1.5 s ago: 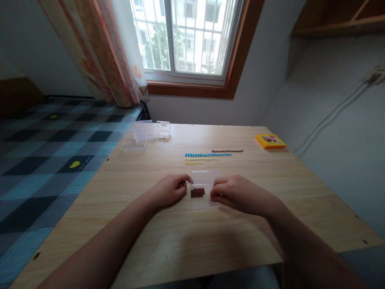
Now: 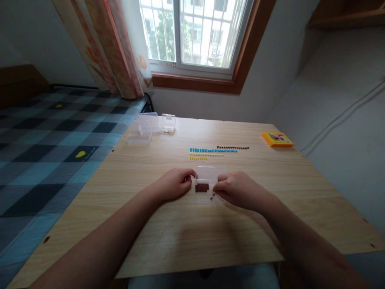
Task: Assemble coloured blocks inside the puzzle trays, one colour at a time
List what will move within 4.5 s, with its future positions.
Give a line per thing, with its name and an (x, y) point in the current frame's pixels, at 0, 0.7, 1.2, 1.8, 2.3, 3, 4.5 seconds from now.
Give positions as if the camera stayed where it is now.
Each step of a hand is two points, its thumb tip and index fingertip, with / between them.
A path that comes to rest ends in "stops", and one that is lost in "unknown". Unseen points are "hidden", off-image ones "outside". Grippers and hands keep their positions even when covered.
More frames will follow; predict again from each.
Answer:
left hand: (188, 182)/(197, 182) (195, 186)/(197, 186) (194, 185)/(197, 185) (195, 186)/(197, 185) (195, 186)/(197, 185) (194, 186)/(197, 184) (195, 176)/(197, 178)

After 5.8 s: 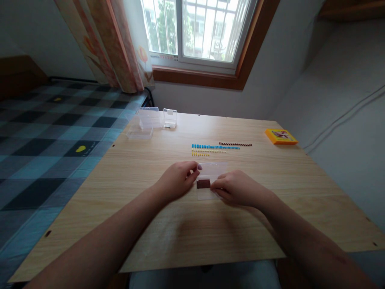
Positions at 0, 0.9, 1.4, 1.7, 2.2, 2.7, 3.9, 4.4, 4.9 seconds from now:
small brown blocks: (220, 144) (220, 144) (220, 144) (220, 144) (220, 144) (218, 142) (215, 143) (235, 154) (216, 196)
left hand: (197, 173)/(200, 174) (199, 177)/(192, 181) (192, 160)/(191, 177) (186, 156)/(188, 167) (177, 149)/(178, 153) (176, 149)/(177, 153) (179, 152)/(181, 157) (183, 156)/(184, 161) (187, 163)/(186, 168)
right hand: (218, 190)/(221, 198) (244, 145)/(239, 145) (239, 145)/(236, 142) (236, 147)/(233, 143) (222, 138)/(222, 139) (219, 142)/(219, 143) (217, 141)/(218, 140) (236, 152)/(235, 154) (220, 193)/(218, 194)

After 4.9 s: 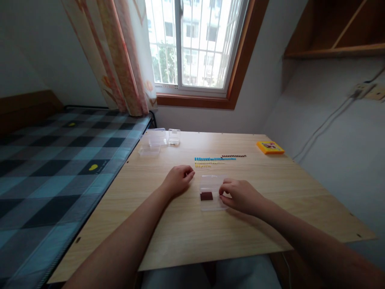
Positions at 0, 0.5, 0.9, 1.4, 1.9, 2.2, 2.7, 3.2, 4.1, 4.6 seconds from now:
left hand: (193, 173)/(193, 177) (194, 175)/(193, 179) (194, 183)/(198, 185) (202, 192)/(199, 194) stops

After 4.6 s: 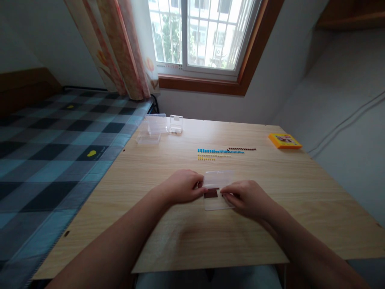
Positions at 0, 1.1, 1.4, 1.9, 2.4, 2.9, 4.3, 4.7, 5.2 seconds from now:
left hand: (205, 191)/(197, 191) (205, 190)/(198, 191) (205, 190)/(198, 191) (205, 190)/(198, 191) (205, 190)/(198, 191) (205, 190)/(198, 191) (203, 184)/(201, 187) (192, 170)/(197, 175) (193, 169)/(197, 174)
right hand: (226, 195)/(221, 197) (223, 190)/(221, 192) (225, 191)/(222, 191) (225, 192)/(222, 194) (225, 192)/(221, 193) (224, 194)/(219, 197) (256, 164)/(248, 168) (249, 159)/(246, 151) (235, 147)/(230, 145)

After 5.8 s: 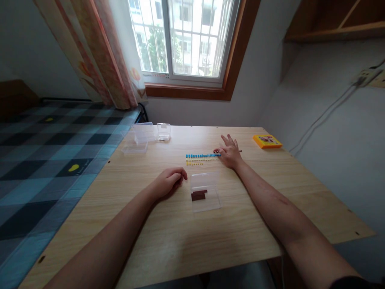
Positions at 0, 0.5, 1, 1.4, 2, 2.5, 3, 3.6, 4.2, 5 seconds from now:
small brown block: (214, 153) (214, 153) (214, 153) (213, 151) (213, 152) (224, 130) (214, 201) (209, 197) (208, 193) (205, 191)
left hand: (182, 177)/(186, 181) (182, 178)/(186, 181) (182, 179)/(185, 181) (182, 178)/(186, 180) (183, 179)/(187, 182) (183, 180)/(187, 182) (188, 188)/(190, 188) (191, 190)/(189, 193) stops
right hand: (219, 150)/(215, 151) (220, 148)/(214, 149) (218, 144)/(218, 144) (214, 149)/(214, 149) (213, 152)/(213, 152) (227, 127)/(225, 128) (217, 202)/(215, 208) (212, 195)/(213, 199) (212, 195)/(212, 199) (212, 196)/(207, 199)

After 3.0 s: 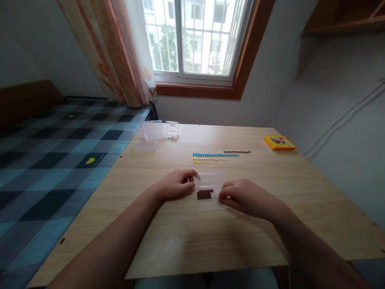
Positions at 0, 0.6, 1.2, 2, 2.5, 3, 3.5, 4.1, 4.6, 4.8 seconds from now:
small brown block: (220, 201) (215, 196) (214, 192) (211, 190) (210, 189) hidden hidden hidden hidden hidden
left hand: (194, 186)/(196, 185) (197, 188)/(195, 191) (197, 188)/(194, 192) (198, 189)/(197, 191) (198, 188)/(196, 191) (199, 185)/(195, 190) (196, 173)/(196, 181) (194, 171)/(197, 177) (196, 174)/(193, 184) (196, 174)/(193, 184)
right hand: (222, 201)/(221, 207) (218, 195)/(219, 199) (218, 194)/(218, 199) (218, 196)/(212, 198) (228, 185)/(221, 186) (241, 159)/(236, 152) (230, 146)/(228, 147) (226, 144)/(226, 146) (221, 149)/(223, 150) (223, 150)/(223, 150)

